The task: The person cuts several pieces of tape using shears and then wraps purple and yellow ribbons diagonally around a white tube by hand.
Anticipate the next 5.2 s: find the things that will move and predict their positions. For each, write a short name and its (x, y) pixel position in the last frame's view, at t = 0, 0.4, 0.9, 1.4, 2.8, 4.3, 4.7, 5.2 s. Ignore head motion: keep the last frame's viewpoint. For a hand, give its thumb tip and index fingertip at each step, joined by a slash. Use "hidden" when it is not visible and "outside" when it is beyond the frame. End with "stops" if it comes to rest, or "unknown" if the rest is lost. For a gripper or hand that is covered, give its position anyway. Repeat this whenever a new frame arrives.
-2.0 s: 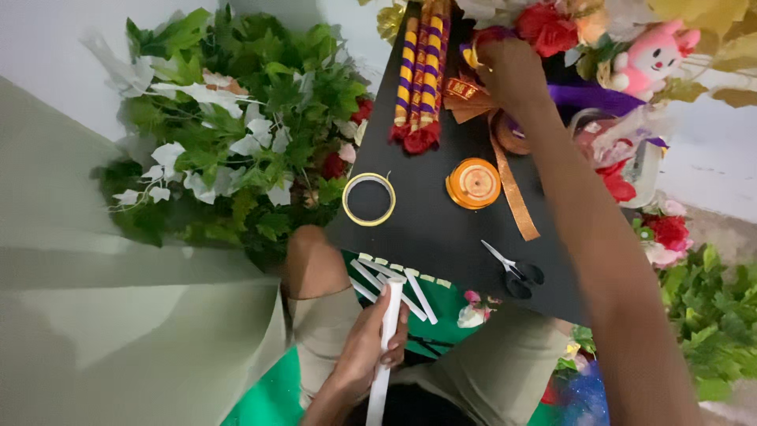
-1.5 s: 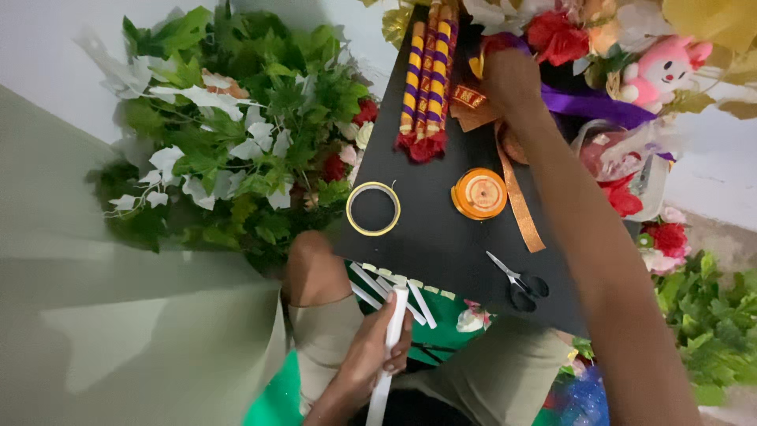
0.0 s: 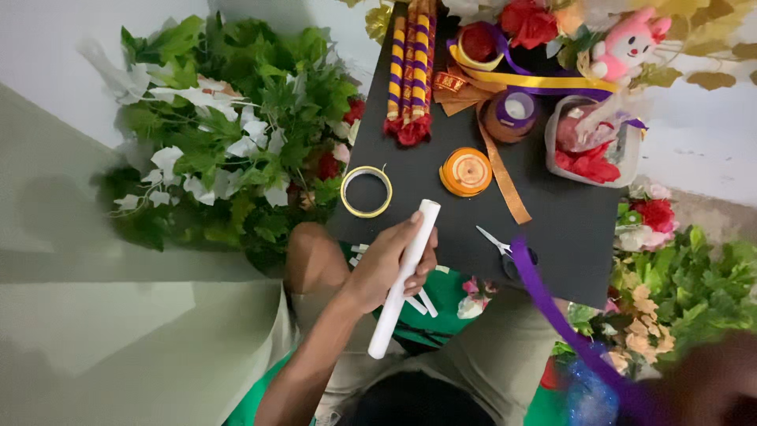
white tube: (403, 279) (403, 297) (408, 304) (409, 307) (388, 309) (405, 310) stops
purple ribbon strip: (565, 331) (447, 273) (446, 276) (450, 271) (429, 279) (461, 290) (463, 286) (463, 284)
small piece of tape: (442, 269) hidden hidden hidden (451, 271) (461, 271) stops
left hand: (415, 215)/(438, 241) (419, 246)/(446, 260) (436, 254)/(447, 281) (441, 260)/(446, 288) (421, 272)/(416, 300) (451, 281)/(449, 280) (456, 285)/(450, 285) (455, 288)/(449, 289)
right hand: (717, 329)/(727, 320) (449, 256)/(445, 263) (445, 259)/(443, 265) (458, 264)/(462, 240) (453, 273)/(452, 276) (470, 282)/(463, 270) (467, 289)/(466, 276) (477, 281)/(471, 270)

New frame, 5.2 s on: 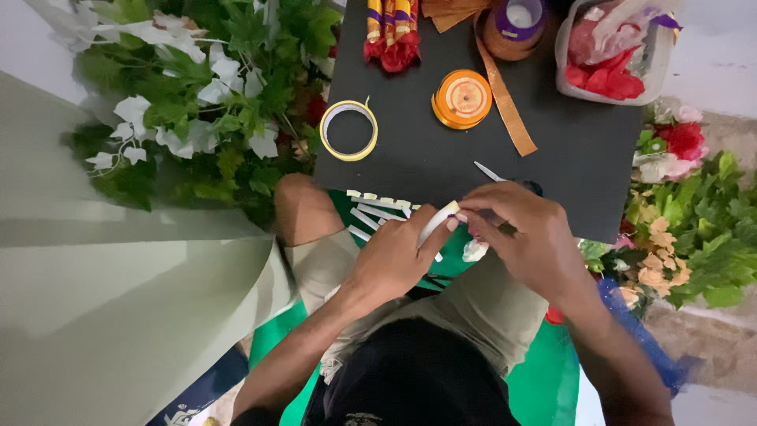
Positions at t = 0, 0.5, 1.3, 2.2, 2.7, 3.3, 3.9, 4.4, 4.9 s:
white tube: (396, 253) (393, 253) (406, 256) (420, 260) (427, 259) (430, 237) (435, 232) (440, 235) (449, 224)
purple ribbon strip: (457, 221) (456, 221) (448, 205) (451, 212) (456, 207) (460, 184) (462, 184) (465, 188) (473, 181)
small piece of tape: (453, 207) (457, 204) (445, 195) (451, 191) (460, 188) hidden hidden hidden hidden
left hand: (446, 225)/(442, 228) (450, 226)/(438, 223) (434, 207)/(442, 238) (439, 186)/(441, 241) (447, 179)/(444, 238) (450, 182)/(452, 230) (448, 168)/(447, 221) (454, 170)/(447, 225) (456, 176)/(469, 225)
right hand: (469, 217)/(463, 205) (457, 205)/(454, 210) (451, 214)/(458, 189) (454, 213)/(457, 229) (461, 213)/(466, 206) (463, 193)/(458, 190) (470, 192)/(464, 198) (473, 194)/(471, 183) (482, 185)/(472, 187)

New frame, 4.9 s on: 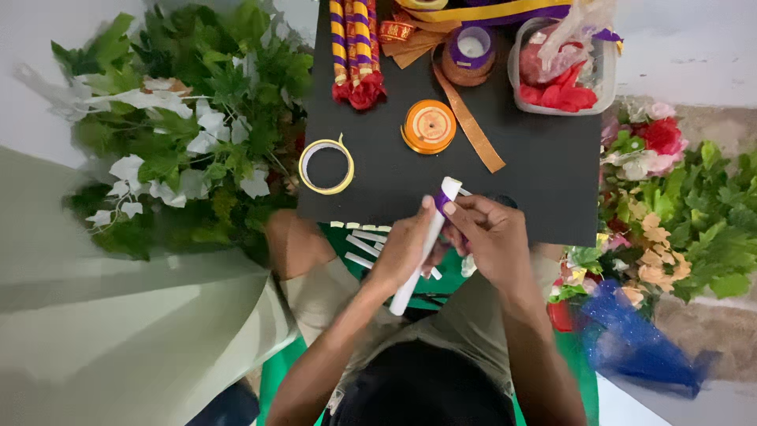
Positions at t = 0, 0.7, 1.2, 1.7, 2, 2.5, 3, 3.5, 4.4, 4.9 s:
purple ribbon strip: (442, 204) (430, 204) (428, 206) (430, 208) (435, 210) (429, 205) (426, 206) (430, 208) stops
left hand: (426, 200)/(446, 245) (416, 188)/(423, 237) (414, 191)/(418, 240) (419, 193)/(423, 245) (428, 198)/(442, 241) (417, 190)/(425, 238) (411, 187)/(420, 236) (421, 191)/(424, 240) stops

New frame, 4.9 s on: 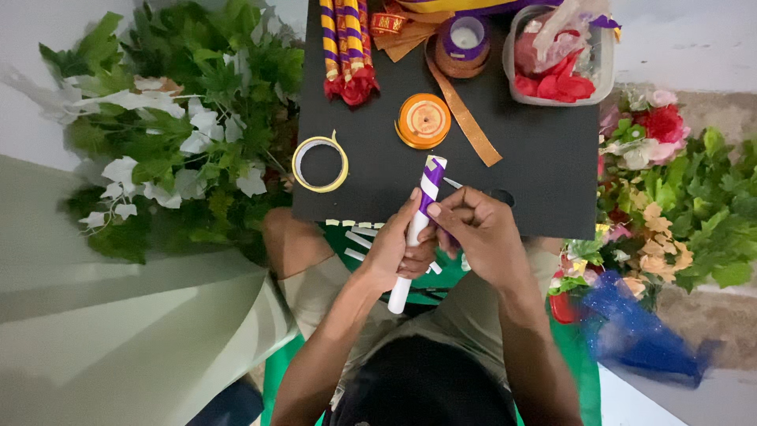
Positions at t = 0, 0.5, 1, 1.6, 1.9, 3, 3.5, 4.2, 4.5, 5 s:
white tube: (416, 234) (425, 236) (415, 229) (416, 233) (419, 238) (417, 226) (418, 228) (421, 220) stops
left hand: (415, 188)/(419, 238) (428, 191)/(448, 246) (415, 192)/(425, 242) (411, 192)/(414, 247) (416, 194)/(416, 250) (415, 192)/(419, 244) (412, 193)/(414, 246) (420, 197)/(431, 240) (413, 192)/(421, 241) (412, 192)/(416, 244)

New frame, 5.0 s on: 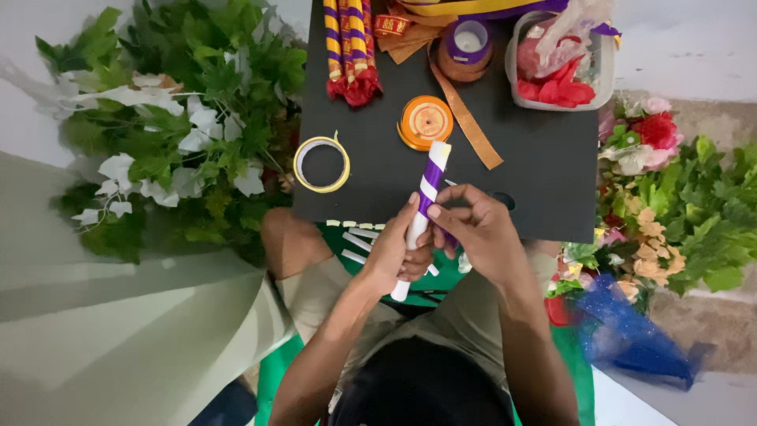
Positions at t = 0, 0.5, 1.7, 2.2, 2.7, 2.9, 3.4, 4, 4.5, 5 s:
white tube: (420, 221) (424, 218) (417, 213) (423, 216) (430, 212) (429, 211) (425, 208) (424, 212) (429, 208) (422, 203)
purple ribbon strip: (427, 199) (431, 197) (422, 195) (430, 196) (438, 194) (438, 193) (431, 190) (432, 190) (437, 186) (428, 184)
small piece of tape: hidden hidden hidden hidden hidden (459, 145) (446, 137) (445, 140) (451, 137) (435, 131)
left hand: (415, 193)/(418, 245) (417, 189)/(427, 242) (408, 190)/(417, 237) (414, 193)/(417, 242) (419, 194)/(434, 235) (423, 198)/(431, 240) (417, 193)/(425, 239) (415, 194)/(422, 245) (424, 190)/(434, 245) (413, 196)/(422, 238)

